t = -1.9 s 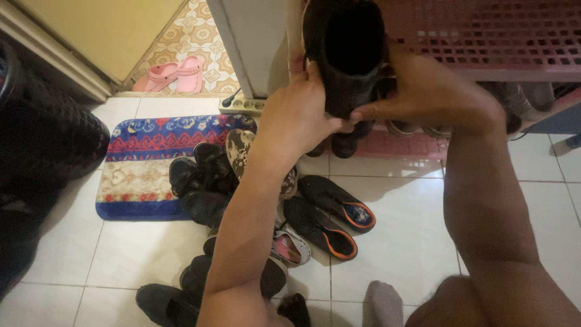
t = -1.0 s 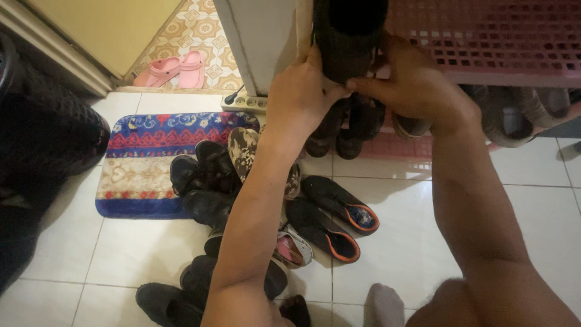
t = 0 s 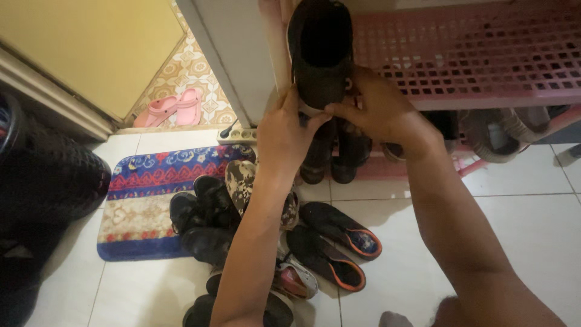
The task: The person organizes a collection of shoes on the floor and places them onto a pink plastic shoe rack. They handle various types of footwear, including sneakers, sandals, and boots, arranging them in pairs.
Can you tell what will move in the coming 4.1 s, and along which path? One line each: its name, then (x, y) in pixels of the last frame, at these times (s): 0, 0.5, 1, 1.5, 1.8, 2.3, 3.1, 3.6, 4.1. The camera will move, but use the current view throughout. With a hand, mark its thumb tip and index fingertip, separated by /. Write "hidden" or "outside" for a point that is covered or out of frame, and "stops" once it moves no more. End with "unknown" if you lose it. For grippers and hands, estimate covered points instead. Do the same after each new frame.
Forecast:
black sneaker with white sole: (320, 53) (320, 53) (320, 52) (322, 61) (312, 79) (322, 69) stops
left hand: (328, 113)/(299, 83) (328, 113)/(299, 88) (327, 110)/(300, 87) (318, 120)/(293, 93) (294, 127)/(260, 90) (288, 106)/(284, 104) (301, 103)/(307, 105) (272, 95)/(283, 98) (254, 90)/(265, 93)
right hand: (329, 109)/(331, 76) (328, 109)/(334, 77) (326, 106)/(335, 73) (334, 112)/(345, 67) (327, 117)/(339, 87) (364, 77)/(361, 68) (367, 69)/(361, 69) (406, 47)/(400, 56) (421, 49)/(420, 54)

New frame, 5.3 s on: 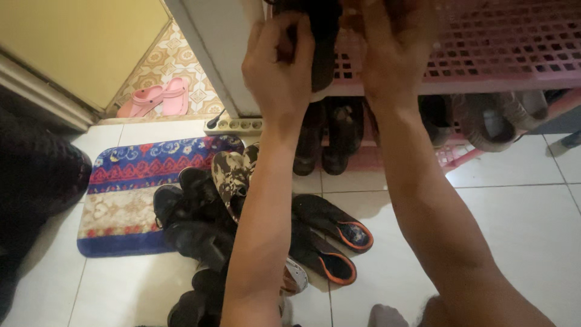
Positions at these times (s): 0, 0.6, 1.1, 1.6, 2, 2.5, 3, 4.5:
black sneaker with white sole: (316, 35) (304, 30) (299, 34) (299, 32) (308, 33) (317, 29) (315, 31) (311, 35)
left hand: (303, 23)/(297, 19) (321, 36)/(313, 28) (274, 34)/(269, 17) (291, 55)/(286, 18) (295, 57)/(295, 24) (304, 41)/(287, 2) (307, 44)/(301, 17) (295, 42)/(289, 7)
right hand: outside (336, 13)/(330, 4) (320, 28)/(322, 22) (314, 34)/(316, 33) (340, 23)/(337, 7) (356, 15)/(346, 11) (334, 33)/outside (350, 33)/(333, 14)

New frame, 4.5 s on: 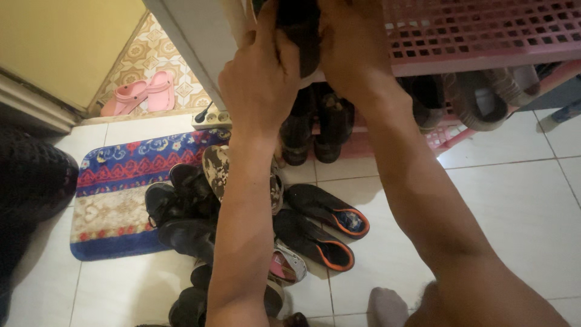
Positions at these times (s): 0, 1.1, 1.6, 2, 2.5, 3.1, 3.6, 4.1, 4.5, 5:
black sneaker with white sole: hidden hidden hidden (174, 304) (174, 304) (196, 294) (211, 301) (206, 305) (184, 318) (160, 321)
black leather dress shoe with red insole: hidden (228, 324) (228, 324) (228, 324) (228, 324) (215, 317) outside outside outside outside
left hand: (280, 34)/outside (156, 217)/(130, 196) (119, 307)/(84, 292) outside outside outside/(179, 326) outside outside (205, 321)/(175, 317) outside
right hand: (335, 24)/(318, 5) (245, 156)/(239, 151) (168, 254)/(164, 242) (157, 288)/(153, 276) (186, 301)/(190, 292) (227, 306)/(232, 293) (235, 297)/(240, 293) (227, 294)/(230, 291) (206, 306)/(216, 303) (185, 319)/(195, 314)

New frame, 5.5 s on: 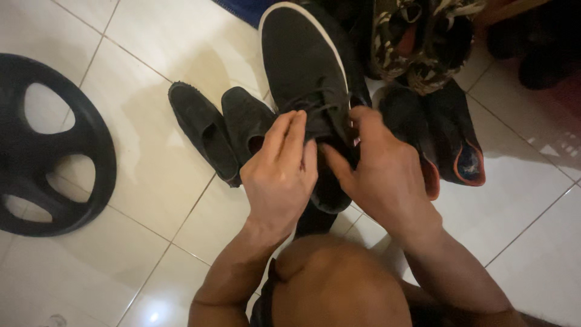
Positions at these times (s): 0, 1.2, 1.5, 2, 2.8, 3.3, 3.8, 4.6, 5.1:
black sneaker with white sole: (313, 102) (349, 80) (342, 84) (320, 101) (316, 100) (313, 101) (309, 102) (307, 106) (303, 106)
left hand: (307, 135)/(300, 114) (350, 104)/(328, 112) (353, 107)/(328, 113) (324, 114)/(312, 127) (309, 140)/(314, 134) (316, 141)/(317, 129) (319, 147)/(317, 135) (307, 155)/(313, 144) (302, 155)/(308, 145)
right hand: (326, 149)/(352, 112) (370, 106)/(384, 107) (369, 109)/(382, 110) (382, 109)/(385, 121) (354, 126)/(347, 124) (352, 124)/(344, 127) (349, 131)/(344, 142) (329, 171)/(326, 178) (329, 151)/(330, 145)

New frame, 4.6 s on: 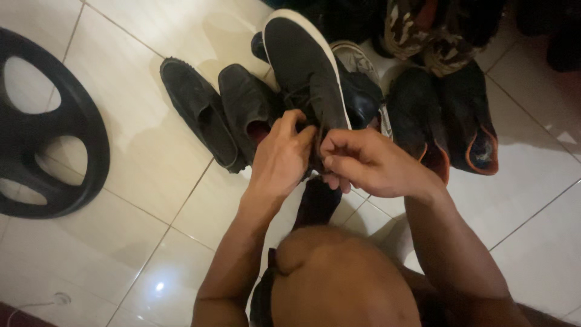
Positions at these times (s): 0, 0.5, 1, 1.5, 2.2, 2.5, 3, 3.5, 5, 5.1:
black sneaker with white sole: (309, 89) (304, 89) (304, 88) (308, 90) (301, 89) (301, 88) (299, 89) (302, 91) (413, 63) (447, 67)
left hand: (307, 142)/(314, 130) (302, 142)/(308, 132) (309, 143)/(311, 133) (309, 135)/(307, 124) (303, 132)/(299, 119) (306, 131)/(303, 119) (328, 144)/(314, 130) (316, 138)/(311, 140) (354, 110)/(352, 83) (388, 126)/(388, 88)
right hand: (331, 159)/(328, 167) (331, 138)/(333, 132) (338, 142)/(346, 134) (325, 149)/(335, 152) (315, 165)/(339, 124) (325, 139)/(342, 125) (329, 139)/(344, 125) (332, 145)/(345, 119) (457, 132)/(457, 131) (487, 137)/(489, 133)

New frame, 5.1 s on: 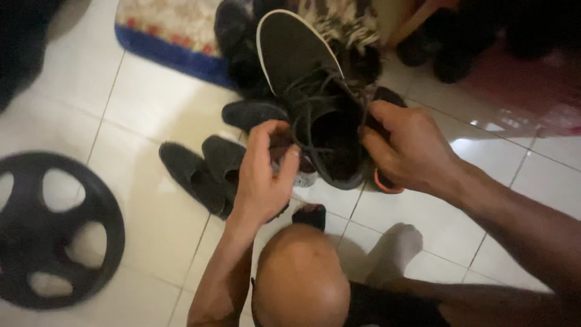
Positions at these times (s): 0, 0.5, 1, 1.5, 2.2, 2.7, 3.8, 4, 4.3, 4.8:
black sneaker with white sole: (315, 100) (414, 107) (567, 149) outside outside outside outside outside outside outside
left hand: (295, 149)/(286, 125) (386, 185)/(372, 127) (520, 252)/(529, 152) outside outside outside outside outside outside outside
right hand: (364, 133)/(368, 131) (469, 153)/(466, 158) outside outside outside outside outside outside outside outside

